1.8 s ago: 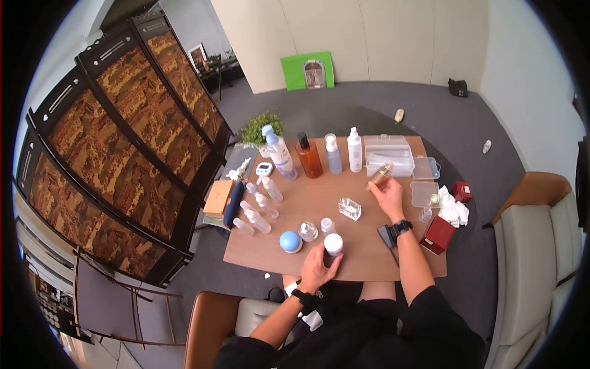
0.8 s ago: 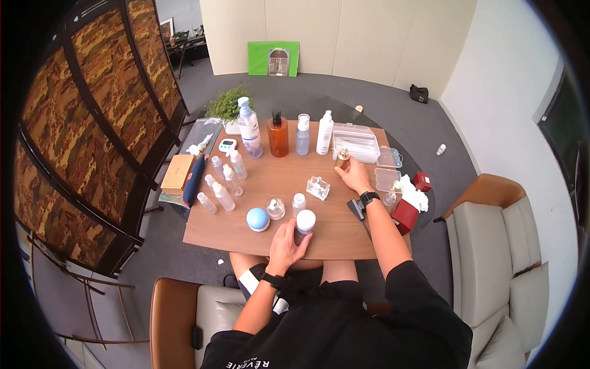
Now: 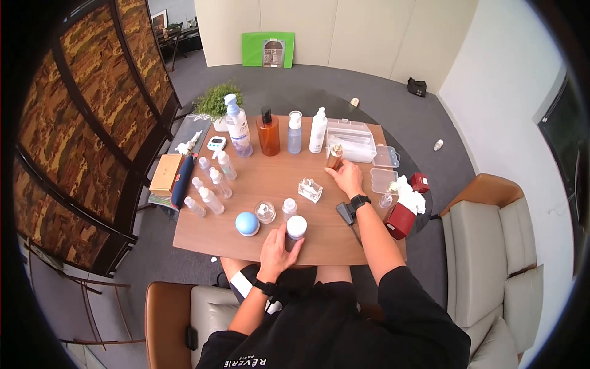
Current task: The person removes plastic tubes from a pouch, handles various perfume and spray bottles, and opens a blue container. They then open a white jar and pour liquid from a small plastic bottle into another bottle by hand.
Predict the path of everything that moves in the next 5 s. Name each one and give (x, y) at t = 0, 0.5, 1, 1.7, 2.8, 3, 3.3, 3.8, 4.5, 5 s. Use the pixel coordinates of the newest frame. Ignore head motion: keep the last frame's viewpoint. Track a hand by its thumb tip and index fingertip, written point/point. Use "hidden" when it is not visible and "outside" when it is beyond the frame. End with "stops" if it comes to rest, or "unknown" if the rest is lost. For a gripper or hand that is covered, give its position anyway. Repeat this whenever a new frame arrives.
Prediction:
jar with white lid: (296, 231) (296, 230) (297, 230) (333, 216) (337, 176) stops
small frosted plastic bottle: (289, 208) (289, 208) (289, 208) (289, 208) (289, 208) (289, 208) (289, 208) (289, 208) (302, 216) (342, 200)
left hand: (301, 241)/(288, 224) (301, 240)/(288, 223) (301, 240)/(287, 222) (298, 244)/(301, 232) stops
right hand: (325, 169)/(339, 169) (332, 203)/(336, 188) (308, 199)/(314, 181) (321, 226)/(333, 209) (329, 191)/(342, 186) (329, 191)/(342, 186) (329, 192)/(342, 185) (340, 210)/(343, 207) (296, 226)/(304, 212) (332, 210)/(342, 201)

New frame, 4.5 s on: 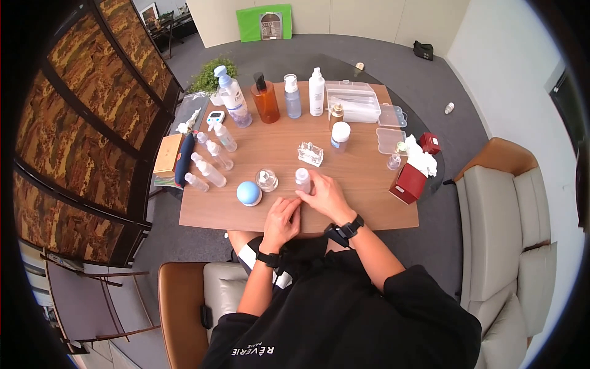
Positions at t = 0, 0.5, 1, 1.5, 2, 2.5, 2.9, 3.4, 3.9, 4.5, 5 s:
small frosted plastic bottle: (303, 181) (345, 162) (342, 159) stops
rectangular glass perfume bottle: (311, 154) (311, 154) (311, 154) (311, 154) (311, 154) (305, 163) (335, 202) (353, 189) stops
round blue container: (249, 193) (249, 193) (249, 193) (249, 193) (249, 193) (249, 193) (249, 193) (249, 193) (249, 193) (250, 193) (289, 211)
left hand: (296, 209)/(300, 200) (296, 208)/(300, 200) (296, 209)/(299, 200) (295, 209)/(299, 200) (295, 210)/(299, 201) (296, 209)/(299, 201) (295, 209)/(298, 201) (295, 209)/(298, 200) (295, 209)/(298, 200) (260, 200)/(258, 188) (296, 225)/(297, 204)
right hand: (299, 191)/(306, 177) (336, 174)/(346, 164) (331, 171)/(344, 164) (332, 174)/(346, 158) (320, 165)/(321, 156) (301, 166)/(303, 148) (330, 208)/(334, 192) (349, 198)/(354, 179) (347, 194)/(353, 180) (368, 182)/(370, 166) (368, 181)/(366, 169)

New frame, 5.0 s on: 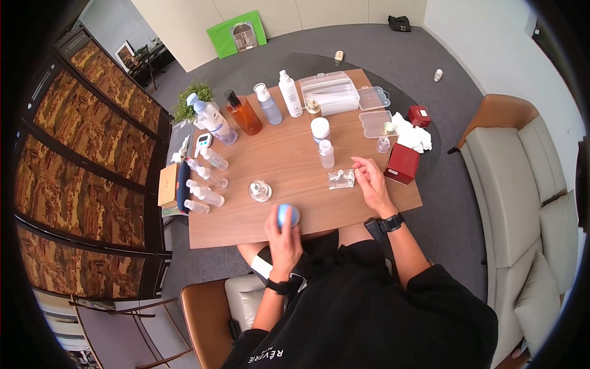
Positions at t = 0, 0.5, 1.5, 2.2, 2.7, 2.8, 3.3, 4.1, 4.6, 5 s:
round blue container: (288, 216) (338, 205) (341, 206) (294, 218) (209, 227) stops
round glass perfume bottle: (260, 191) (260, 191) (260, 191) (260, 191) (260, 191) (260, 191) (260, 191) (260, 191) (266, 208) (262, 209)
left hand: (295, 228)/(290, 208) (338, 221)/(332, 199) (344, 226)/(338, 197) (302, 230)/(291, 212) (220, 230)/(200, 222) (220, 230)/(199, 223) (222, 232)/(198, 225) (251, 217)/(225, 203) (274, 212)/(259, 200) (268, 214)/(251, 204)
right hand: (357, 171)/(353, 159) (347, 180)/(345, 165) (354, 173)/(350, 163) (356, 171)/(351, 163) (358, 170)/(352, 163) (357, 171)/(352, 163) (356, 171)/(351, 164) (355, 172)/(350, 164) (363, 171)/(360, 162) (265, 95)/(257, 85)

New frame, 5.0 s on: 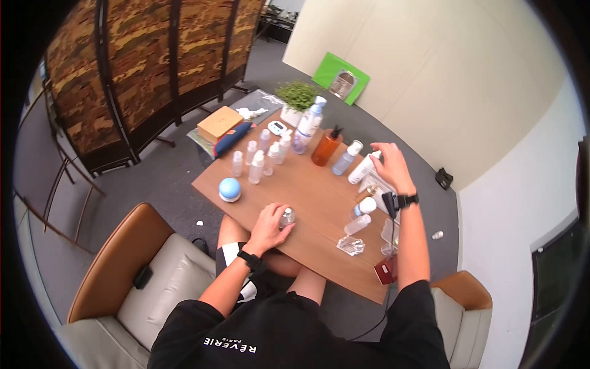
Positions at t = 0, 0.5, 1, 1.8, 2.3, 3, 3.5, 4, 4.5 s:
light blue bottle with white pump: (347, 159) (345, 161) (341, 170) (315, 181) stops
right hand: (371, 158)/(373, 148) (352, 154)/(355, 145) (345, 168)/(350, 158) (320, 173)/(323, 164) (320, 176)/(322, 166) (372, 162)/(377, 151) (371, 164)/(376, 158) stops

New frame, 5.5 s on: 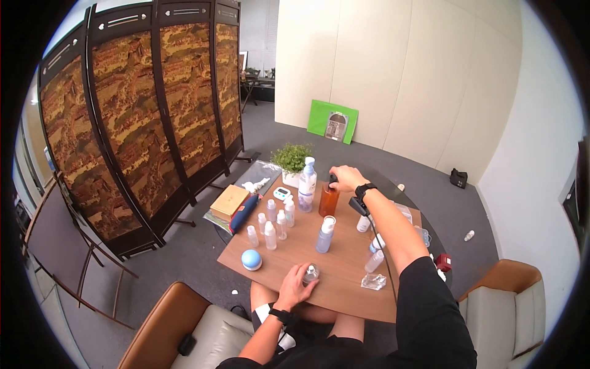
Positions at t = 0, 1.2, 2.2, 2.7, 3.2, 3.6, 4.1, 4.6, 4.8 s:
round glass perfume bottle: (311, 274) (311, 273) (311, 273) (310, 273) (310, 273) (311, 272) (314, 271) (320, 284) (325, 291)
left hand: (317, 280)/(310, 263) (316, 281)/(309, 264) (316, 280)/(309, 262) (316, 281)/(306, 260) (315, 280)/(305, 258) (312, 281)/(307, 260) (317, 281)/(309, 262) (323, 286)/(319, 280) (326, 289)/(325, 282)
right hand: (332, 186)/(332, 173) (334, 179)/(332, 160) (308, 173)/(305, 161) (327, 178)/(327, 157) (366, 297)/(369, 296) (351, 299)/(355, 302) (349, 299)/(352, 302) (325, 295)/(332, 276) (317, 299)/(324, 281)

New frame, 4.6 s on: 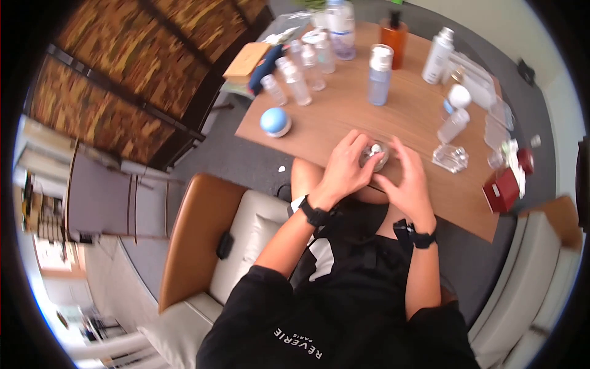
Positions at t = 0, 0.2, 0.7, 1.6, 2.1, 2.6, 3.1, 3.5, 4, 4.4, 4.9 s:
round glass perfume bottle: (374, 154) (382, 166) (382, 167) (377, 165) (376, 162) (376, 164) (379, 165) (383, 173) (381, 171) (381, 168) (378, 162)
left hand: (378, 156)/(372, 147) (382, 162)/(381, 151) (380, 162)/(376, 153) (378, 167)/(371, 157) (370, 158)/(375, 148) (376, 165)/(381, 152) (373, 165)/(376, 155) (380, 166)/(377, 159) (381, 164)/(376, 161) (382, 160)/(374, 157) (379, 171)/(376, 150)
right hand: (381, 172)/(392, 141) (369, 178)/(380, 149) (368, 176)/(378, 146) (368, 180)/(376, 147) (368, 179)/(377, 145) (368, 180)/(378, 147) (368, 180)/(378, 147) (367, 181)/(378, 156) (366, 183)/(379, 151) (371, 180)/(381, 147) (374, 178)/(382, 144)

